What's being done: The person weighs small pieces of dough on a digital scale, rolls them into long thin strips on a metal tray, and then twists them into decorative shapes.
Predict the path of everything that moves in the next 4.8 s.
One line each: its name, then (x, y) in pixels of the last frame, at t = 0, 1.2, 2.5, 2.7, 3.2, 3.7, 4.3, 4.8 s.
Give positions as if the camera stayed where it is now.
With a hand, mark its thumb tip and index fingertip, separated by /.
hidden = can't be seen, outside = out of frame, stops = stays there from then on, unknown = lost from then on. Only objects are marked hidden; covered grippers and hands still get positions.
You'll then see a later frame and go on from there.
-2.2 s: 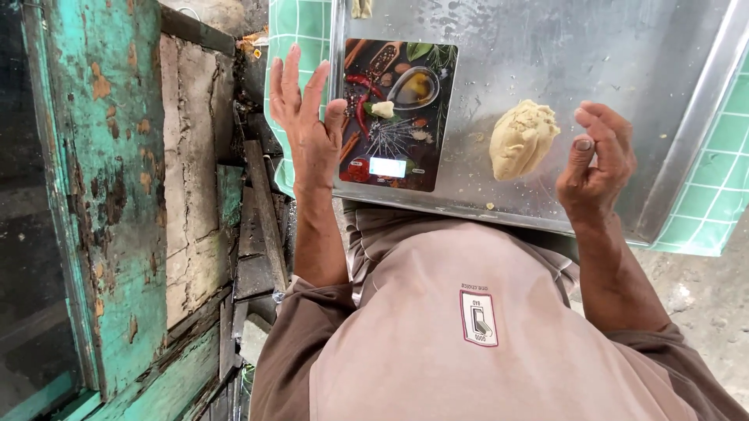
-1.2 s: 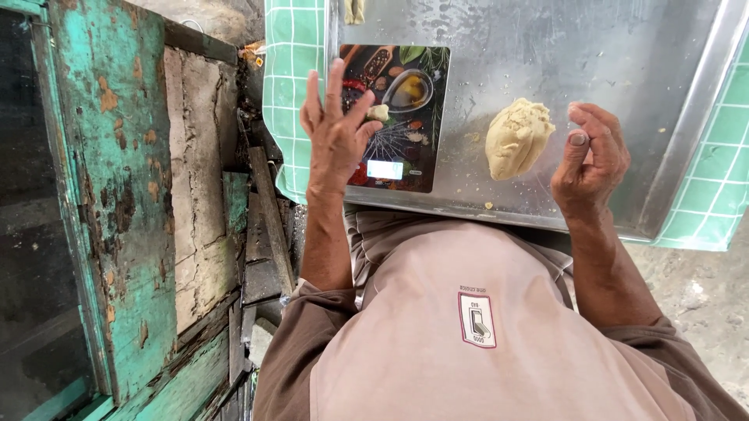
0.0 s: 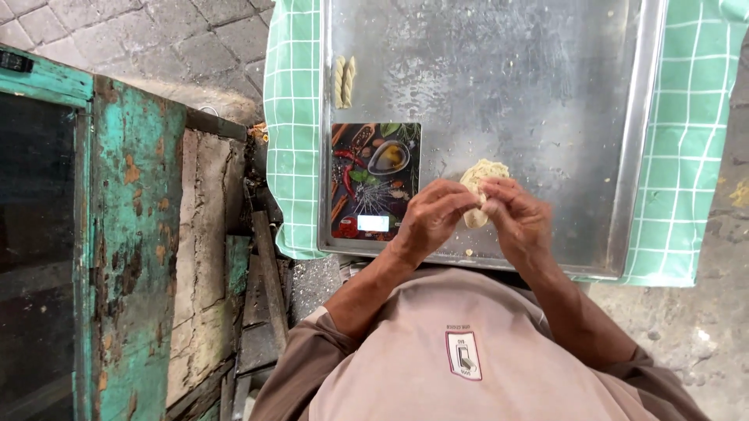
small piece of pale dough: (481, 199) (538, 177) hidden hidden hidden (539, 146) (503, 168) (505, 180)
left hand: (474, 206)/(477, 204) (350, 57)/(303, 7) (329, 39)/(317, 20) (325, 40)/(307, 22) (327, 38)/(310, 19) (456, 151)/(468, 123) (497, 167)/(498, 167) (499, 169)/(502, 180)
right hand: (482, 204)/(484, 191) (534, 181)/(541, 166) (562, 188)/(552, 160) (530, 137)/(549, 104) (533, 94)/(535, 76) (557, 132)/(545, 129) (509, 166)/(515, 164) (498, 188)/(507, 167)

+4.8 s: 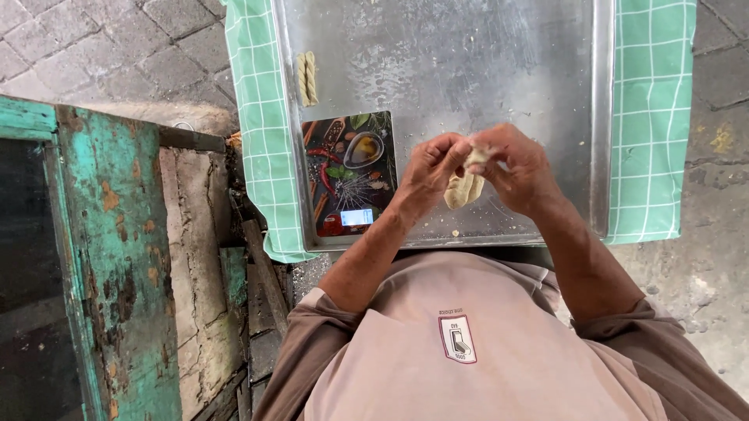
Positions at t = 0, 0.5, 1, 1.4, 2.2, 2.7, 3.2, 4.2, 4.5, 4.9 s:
small piece of pale dough: (476, 156) (478, 139) (471, 155) (477, 143) (480, 157) (481, 151) (476, 159) (484, 161) (481, 151) (486, 163)
left hand: (469, 145)/(474, 156) (466, 138)/(473, 145) (461, 148)/(470, 162) (471, 151)/(474, 158) (484, 168)/(480, 140) (472, 156)/(479, 141) (469, 147)/(476, 159) (476, 151)/(481, 159) (474, 150)/(477, 147) (479, 156)/(483, 158)
right hand: (471, 165)/(478, 142) (481, 139)/(480, 125) (464, 169)/(481, 140) (487, 142)/(484, 135) (488, 147)/(492, 143) (489, 146)/(488, 143) (480, 161)/(481, 147) (486, 161)/(497, 148) (489, 155)/(486, 146) (484, 173)/(501, 145)

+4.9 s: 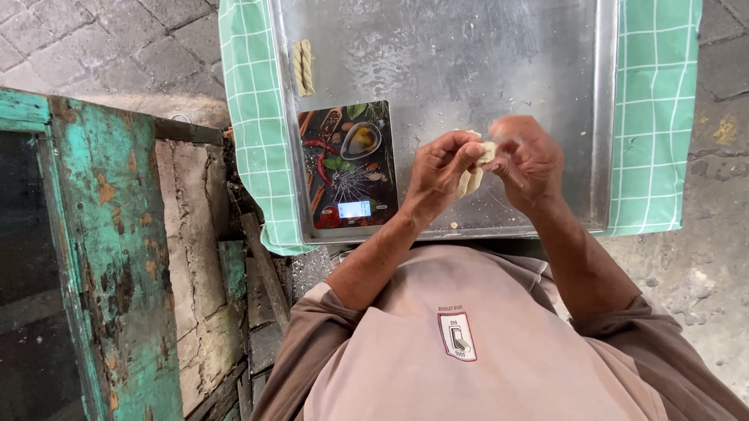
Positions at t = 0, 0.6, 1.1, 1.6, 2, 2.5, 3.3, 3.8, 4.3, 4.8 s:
small piece of pale dough: (486, 152) (487, 136) (478, 131) (482, 136) (481, 134) (476, 140) (465, 133) (473, 142) (470, 140) (485, 138)
left hand: (479, 145)/(483, 147) (478, 141)/(478, 134) (468, 134)/(469, 122) (469, 133)/(477, 132) (471, 137)/(473, 131) (467, 137)/(466, 126) (462, 139)/(458, 124) (462, 141)/(476, 143) (459, 136)/(466, 145) (473, 140)/(477, 121)
right hand: (483, 163)/(501, 134) (490, 139)/(491, 131) (478, 141)/(487, 129) (491, 129)/(491, 127) (489, 130)/(489, 126) (481, 144)/(484, 147) (470, 139)/(470, 133) (473, 145)/(479, 138) (470, 152)/(477, 139) (494, 137)/(489, 133)

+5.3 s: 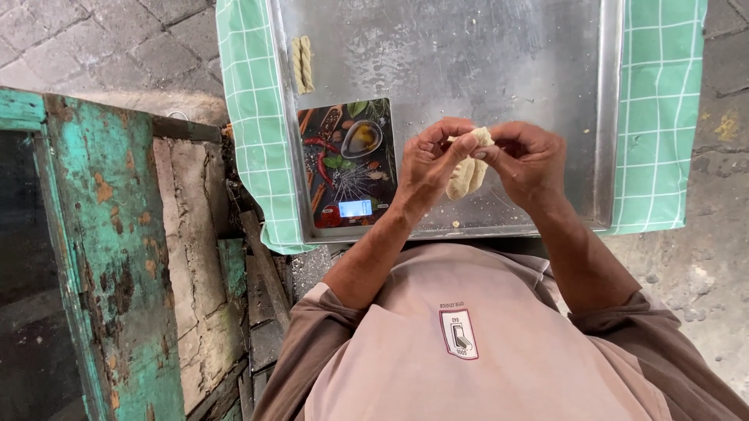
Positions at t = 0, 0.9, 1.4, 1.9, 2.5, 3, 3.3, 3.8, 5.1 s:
small piece of pale dough: (481, 138) (481, 133) (494, 144) (489, 145) (489, 154) (492, 140) (486, 136) (492, 142) hidden
left hand: (473, 139)/(476, 131) (483, 145)/(474, 125) (490, 148)/(492, 143) (477, 142)/(485, 132) (480, 138)/(491, 143) (482, 142)/(488, 132) (479, 137)/(480, 114) (477, 141)/(492, 147) (489, 152)/(495, 135)
right hand: (473, 145)/(489, 130) (484, 138)/(482, 125) (497, 146)/(503, 134) (488, 149)/(493, 145) (481, 164)/(497, 149) (497, 142)/(499, 137) (491, 142)/(495, 131) (485, 151)/(492, 132) (498, 127)/(499, 115)

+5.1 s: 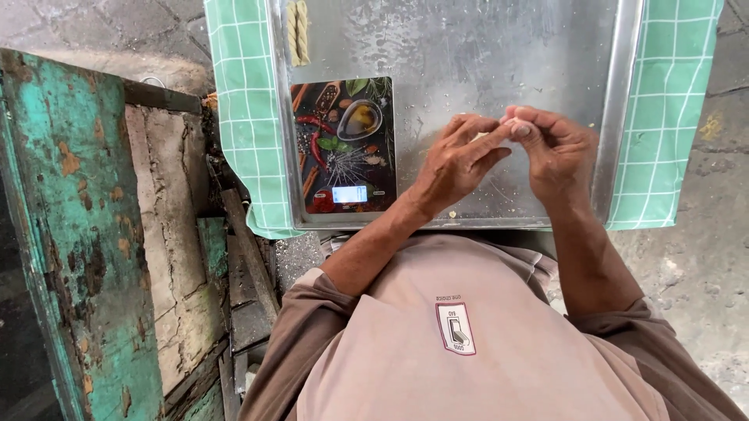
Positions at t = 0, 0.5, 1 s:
left hand: (499, 143)/(508, 126) (281, 104)/(249, 90) (289, 108)/(278, 95)
right hand: (514, 117)/(515, 105) (518, 106)/(527, 57) (504, 16)/outside

